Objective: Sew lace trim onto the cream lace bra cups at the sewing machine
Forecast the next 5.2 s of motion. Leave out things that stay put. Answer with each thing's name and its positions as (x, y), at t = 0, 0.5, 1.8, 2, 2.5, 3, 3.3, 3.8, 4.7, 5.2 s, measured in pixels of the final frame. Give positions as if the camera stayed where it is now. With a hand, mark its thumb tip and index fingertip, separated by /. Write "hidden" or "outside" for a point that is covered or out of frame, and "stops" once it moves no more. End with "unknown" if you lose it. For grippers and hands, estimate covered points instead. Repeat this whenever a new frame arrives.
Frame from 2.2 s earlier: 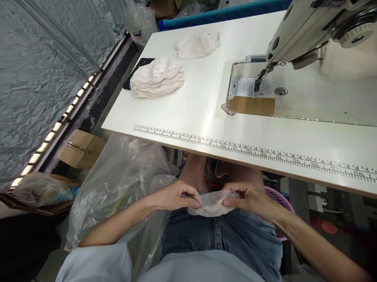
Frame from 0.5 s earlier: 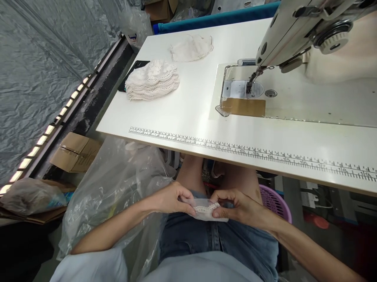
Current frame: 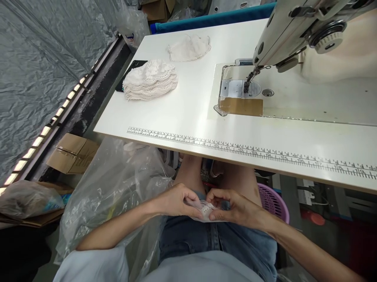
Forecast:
left hand: (204, 218)/(199, 215) (202, 215)/(199, 212) (201, 210)/(196, 211) (201, 211)/(197, 213) (200, 212)/(198, 213) (200, 213)/(197, 212) (200, 215)/(198, 215) (199, 208)/(196, 208) (201, 206)/(195, 206) (201, 205)/(198, 207)
right hand: (208, 216)/(208, 210) (213, 211)/(213, 203) (205, 202)/(213, 205) (204, 204)/(207, 200) (203, 209)/(205, 211) (204, 204)/(204, 206) (203, 211)/(210, 217) (216, 210)/(213, 200) (206, 204)/(205, 207) (209, 206)/(209, 211)

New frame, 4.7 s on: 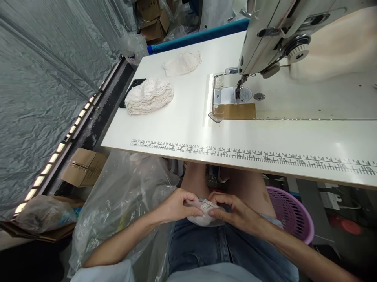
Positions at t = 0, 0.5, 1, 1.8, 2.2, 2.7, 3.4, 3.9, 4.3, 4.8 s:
cream lace and mesh bra cup: (204, 214) (204, 212) (210, 212) (236, 200) (236, 213) (232, 211) (226, 220) (233, 217) (237, 216) (234, 220)
left hand: (204, 214)/(199, 215) (204, 213)/(202, 215) (213, 207)/(217, 199) (258, 225)/(251, 192) (242, 209)/(231, 203) (234, 206)/(228, 206) (247, 218)/(233, 217) (259, 218)/(238, 221) (253, 218)/(238, 220) (248, 210)/(230, 222)
right hand: (208, 211)/(209, 215) (211, 214)/(212, 219) (227, 207)/(224, 210) (245, 204)/(249, 211) (248, 208)/(246, 203) (250, 204)/(244, 209) (302, 218)/(289, 216) (252, 213)/(245, 215) (317, 223)/(301, 220) (248, 216)/(254, 229)

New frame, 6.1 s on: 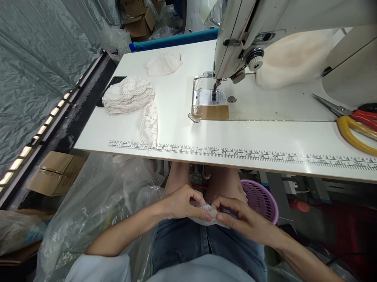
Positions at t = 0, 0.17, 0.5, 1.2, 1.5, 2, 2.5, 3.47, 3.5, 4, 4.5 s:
cream lace and mesh bra cup: (207, 215) (209, 216) (208, 216) (210, 215) (209, 216) (199, 202) (200, 131) (197, 119) (198, 119) (201, 114) (203, 113)
left hand: (215, 222)/(207, 218) (212, 224)/(207, 217) (200, 225)/(200, 220) (213, 219)/(208, 216) (212, 217)/(206, 215) (209, 186)/(198, 187) (213, 109)/(207, 105) (199, 87)/(203, 89) (200, 88)/(206, 92) (208, 95)/(218, 97) unknown
right hand: (215, 214)/(217, 221) (214, 213)/(220, 219) (216, 210)/(222, 220) (214, 209)/(218, 219) (215, 210)/(215, 219) (211, 184)/(225, 192) (229, 103)/(225, 109) (230, 106)/(215, 109) (230, 106)/(215, 109) (230, 105)/(216, 103) (233, 104)/(215, 104)

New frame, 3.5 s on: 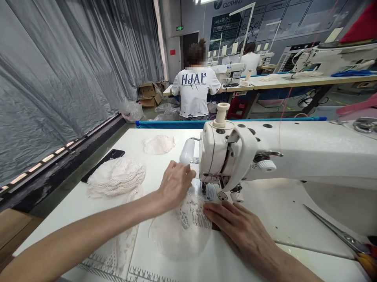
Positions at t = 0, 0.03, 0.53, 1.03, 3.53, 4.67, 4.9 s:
cream lace and mesh bra cup: (184, 223) (185, 224) (189, 217) (191, 215) hidden outside outside
left hand: (186, 179)/(191, 179) (188, 182)/(194, 185) (195, 194)/(205, 196) unknown
right hand: (218, 218)/(204, 213) (218, 218)/(204, 213) (219, 212)/(205, 204) (222, 211)/(203, 204) unknown

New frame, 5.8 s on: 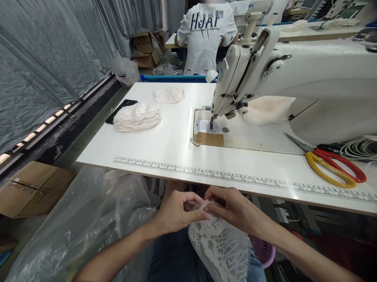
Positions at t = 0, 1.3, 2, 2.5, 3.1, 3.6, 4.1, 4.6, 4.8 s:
cream lace and mesh bra cup: (213, 235) (198, 231) (203, 239) (201, 240) (200, 242) (202, 241) (202, 236) (197, 237) (198, 238)
left hand: (209, 211)/(207, 210) (205, 250)/(199, 230) (199, 247)/(196, 245) (197, 254)/(199, 245) (193, 250)/(197, 248) (189, 242)/(193, 245) (200, 247)/(198, 242) (200, 255)/(190, 248) (201, 246)/(193, 245)
right hand: (205, 204)/(209, 207) (205, 229)/(209, 233) (209, 239)/(209, 242) (208, 244)/(205, 246) (210, 238)/(210, 241) (215, 237)/(221, 242) (208, 238)/(209, 241) (202, 241)/(205, 244) (202, 246)/(203, 240)

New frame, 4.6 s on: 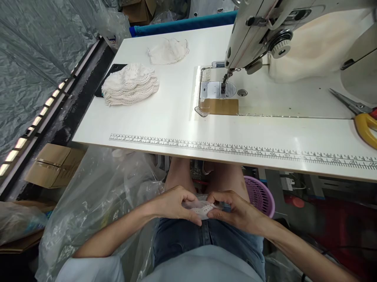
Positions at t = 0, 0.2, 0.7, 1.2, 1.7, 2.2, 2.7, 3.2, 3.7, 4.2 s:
cream lace and mesh bra cup: (201, 209) (203, 210) (200, 211) (201, 216) (202, 216) (204, 218) (206, 218) (206, 216) (203, 211) (203, 210)
left hand: (204, 226)/(194, 217) (206, 217)/(198, 215) (203, 217)/(195, 217) (201, 224)/(192, 224) (196, 223)/(197, 221) (198, 224)/(201, 221) (194, 222)/(197, 221) (198, 224)/(199, 220) (203, 219)/(197, 218) (205, 216)/(200, 216)
right hand: (206, 214)/(210, 215) (206, 217)/(208, 211) (206, 215)/(206, 216) (206, 218)/(209, 223) (208, 221)/(208, 221) (208, 223)/(209, 223) (217, 216)/(219, 220) (213, 215)/(217, 219) (208, 214)/(209, 214) (208, 212)/(208, 210)

